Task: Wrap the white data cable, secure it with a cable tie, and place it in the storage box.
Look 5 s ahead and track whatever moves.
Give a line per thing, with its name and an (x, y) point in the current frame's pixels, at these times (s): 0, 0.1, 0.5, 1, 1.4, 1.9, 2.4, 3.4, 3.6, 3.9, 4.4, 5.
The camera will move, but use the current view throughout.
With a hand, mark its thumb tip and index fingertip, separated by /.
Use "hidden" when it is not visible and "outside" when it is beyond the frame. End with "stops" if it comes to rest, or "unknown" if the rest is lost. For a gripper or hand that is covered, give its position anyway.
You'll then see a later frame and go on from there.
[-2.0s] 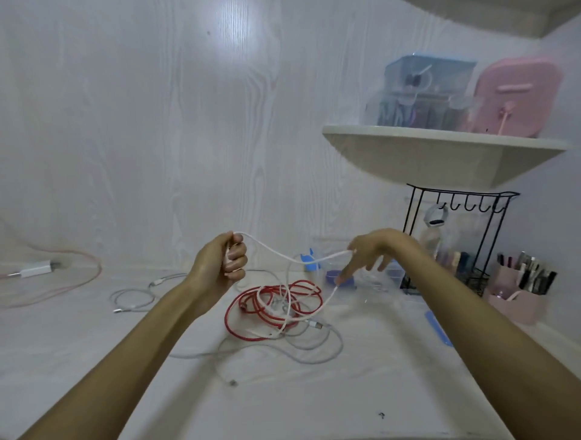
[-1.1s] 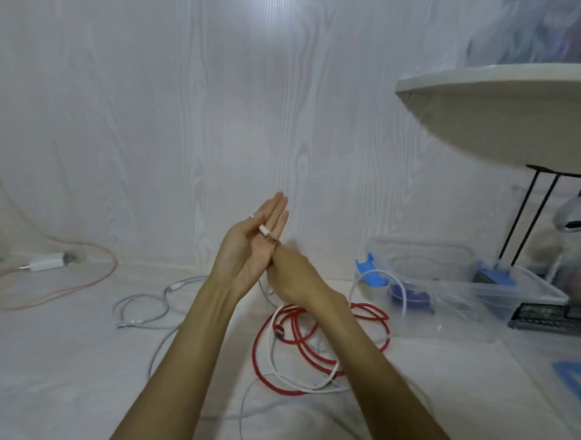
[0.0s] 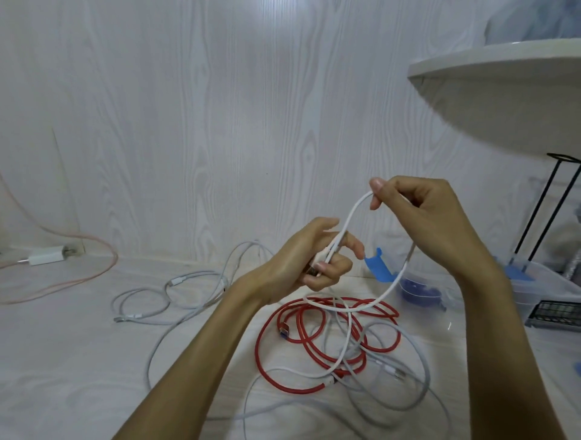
white data cable: (363, 272) (363, 271) (303, 286) (309, 280) (345, 280) (335, 281) outside hidden hidden hidden hidden hidden
left hand: (341, 223)/(363, 259) (355, 222)/(370, 266) (321, 194)/(349, 174) (290, 219)/(297, 194) (333, 241)/(335, 284) (355, 212)/(339, 248) unknown
right hand: (373, 176)/(368, 206) (375, 180)/(370, 212) (296, 231)/(287, 235) (306, 262)/(297, 281) (356, 229)/(350, 235) (332, 193)/(339, 235) (322, 329)/(296, 380) unknown

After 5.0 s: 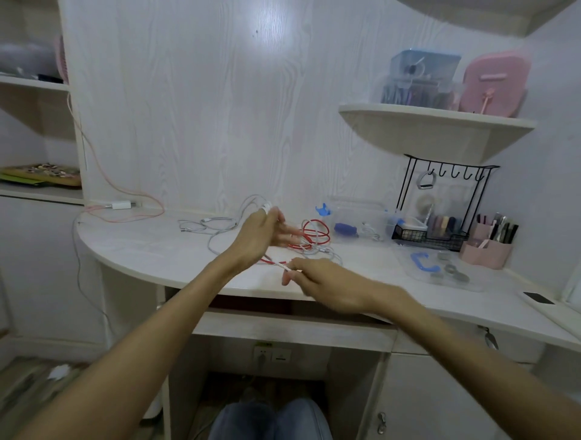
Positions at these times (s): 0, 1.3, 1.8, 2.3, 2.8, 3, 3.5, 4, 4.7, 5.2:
white data cable: (271, 238) (306, 238) (297, 218) (288, 192) (298, 233) (301, 241) (327, 238) (351, 240) (388, 245) (371, 237)
left hand: (277, 210)/(284, 224) (291, 204)/(289, 227) (313, 211)/(306, 244) (294, 181)/(296, 219) (297, 210)/(279, 230) (298, 214)/(282, 232) (301, 222)/(325, 231) (336, 217)/(344, 235) (384, 219)/(375, 237) (383, 217)/(372, 229)
right hand: (285, 270)/(280, 281) (302, 255)/(298, 252) (293, 266)/(287, 268) (319, 247)/(309, 250) (316, 220)/(289, 232) (311, 227)/(294, 236) (342, 228)/(326, 233) (361, 229)/(351, 238) (396, 234)/(386, 244) (433, 277)/(440, 277)

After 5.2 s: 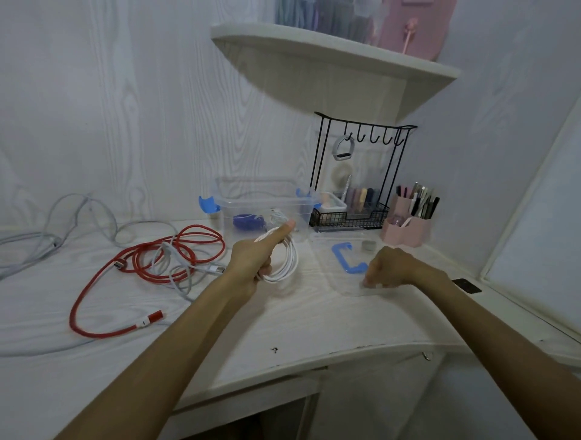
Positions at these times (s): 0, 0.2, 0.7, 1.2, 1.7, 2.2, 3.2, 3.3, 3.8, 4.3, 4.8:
white data cable: (280, 257) (260, 250) (232, 258) (94, 212) (95, 232) (87, 226) (82, 229) (84, 228) (94, 228) (88, 234) (82, 243)
gray cable tie: (368, 283) (328, 254) (251, 231) (123, 190) (122, 221) (107, 217) (114, 218) (98, 220) (114, 242) (109, 231) (157, 222)
left hand: (294, 222)/(281, 242) (275, 216)/(272, 235) (245, 216)/(246, 243) (108, 192)/(103, 200) (117, 224)/(108, 233) (107, 217)/(78, 244) (97, 208)/(97, 227) (102, 215)/(103, 229) (117, 222)/(85, 247) (106, 212)/(112, 237) (76, 201)/(49, 237)
right hand: (364, 285)/(371, 282) (332, 249)/(328, 254) (259, 227)/(248, 233) (135, 188)/(124, 194) (127, 216)/(111, 219) (96, 220)/(110, 227) (126, 226)/(118, 210) (127, 229)/(115, 217) (124, 253)/(114, 235) (108, 225)/(111, 225) (115, 226)/(124, 226)

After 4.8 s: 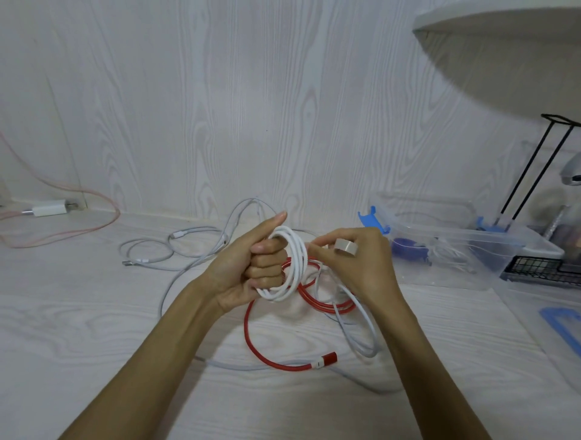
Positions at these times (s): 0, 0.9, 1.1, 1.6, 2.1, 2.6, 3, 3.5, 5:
white data cable: (285, 263) (273, 252) (283, 259) (281, 269) (275, 267) (283, 262) (291, 264) (290, 263) (288, 255)
gray cable tie: (345, 246) (319, 249) (309, 255) (296, 259) (302, 259) (307, 251) (309, 257) (311, 254) (292, 253)
left hand: (285, 214)/(257, 251) (269, 209)/(271, 242) (281, 215)/(261, 247) (289, 224)/(258, 254) (282, 221)/(253, 252) (296, 269)/(283, 256) (300, 262)/(307, 256) (309, 255)/(314, 254) (298, 238)/(303, 244)
right hand: (301, 243)/(309, 244) (316, 247)/(314, 239) (305, 251)/(306, 258) (293, 259)/(296, 261) (301, 260)/(290, 268) (309, 246)/(301, 261) (300, 259)/(305, 274) (311, 255)/(294, 261) (300, 236)/(300, 231)

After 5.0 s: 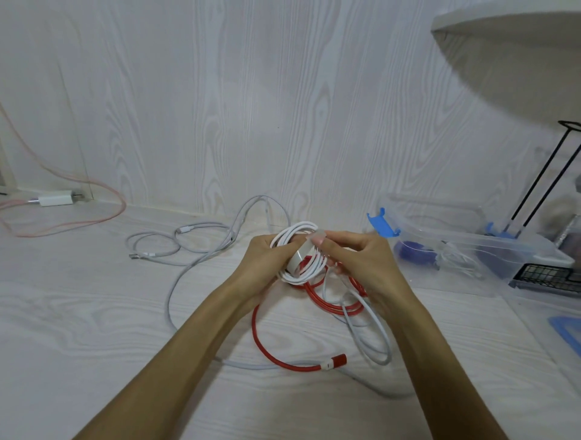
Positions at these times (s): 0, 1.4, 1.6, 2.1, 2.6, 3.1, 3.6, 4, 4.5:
white data cable: (299, 254) (298, 256) (303, 255) (304, 256) (302, 255) (333, 226) (461, 182) (473, 168) (432, 217)
gray cable tie: (303, 252) (321, 240) (318, 241) (319, 241) (318, 245) (349, 214) (469, 159) (454, 155) hidden
left hand: (310, 237)/(314, 243) (314, 240)/(303, 256) (312, 239)/(307, 253) (317, 243)/(319, 247) (296, 233)/(306, 233) (310, 181)/(325, 229) (430, 166)/(449, 190) (462, 164)/(454, 170) (431, 205)/(420, 200)
right hand: (313, 235)/(312, 230) (310, 238)/(318, 222) (315, 238)/(318, 223) (319, 234)/(324, 222) (321, 240)/(318, 242) (348, 207)/(357, 208) (453, 202)/(437, 193) (485, 169)/(477, 161) (444, 217)/(443, 219)

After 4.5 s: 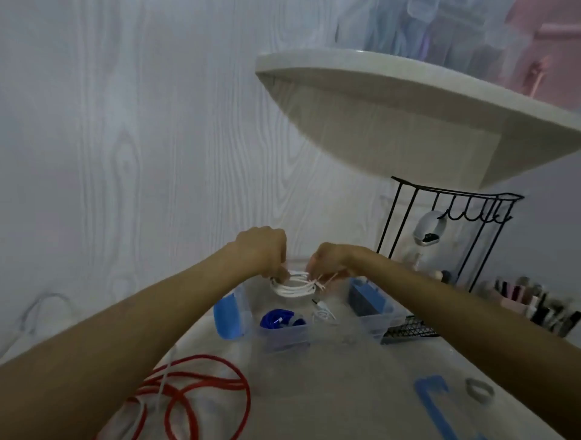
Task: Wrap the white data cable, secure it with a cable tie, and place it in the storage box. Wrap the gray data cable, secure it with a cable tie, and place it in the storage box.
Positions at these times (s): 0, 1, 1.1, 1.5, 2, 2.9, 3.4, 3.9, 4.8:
white data cable: (294, 284) (285, 319) (285, 319) (285, 319) (285, 319) (285, 319) (285, 319) hidden hidden
gray data cable: (45, 313) (45, 313) (45, 313) (45, 313) outside outside outside hidden hidden
left hand: (291, 273)/(281, 263) (300, 288)/(299, 293) (312, 306)/(319, 309) outside outside outside outside unknown
right hand: (309, 279)/(310, 277) (349, 282)/(330, 284) (377, 304)/(355, 305) outside outside (314, 374)/(305, 375) (448, 267)/(423, 266) unknown

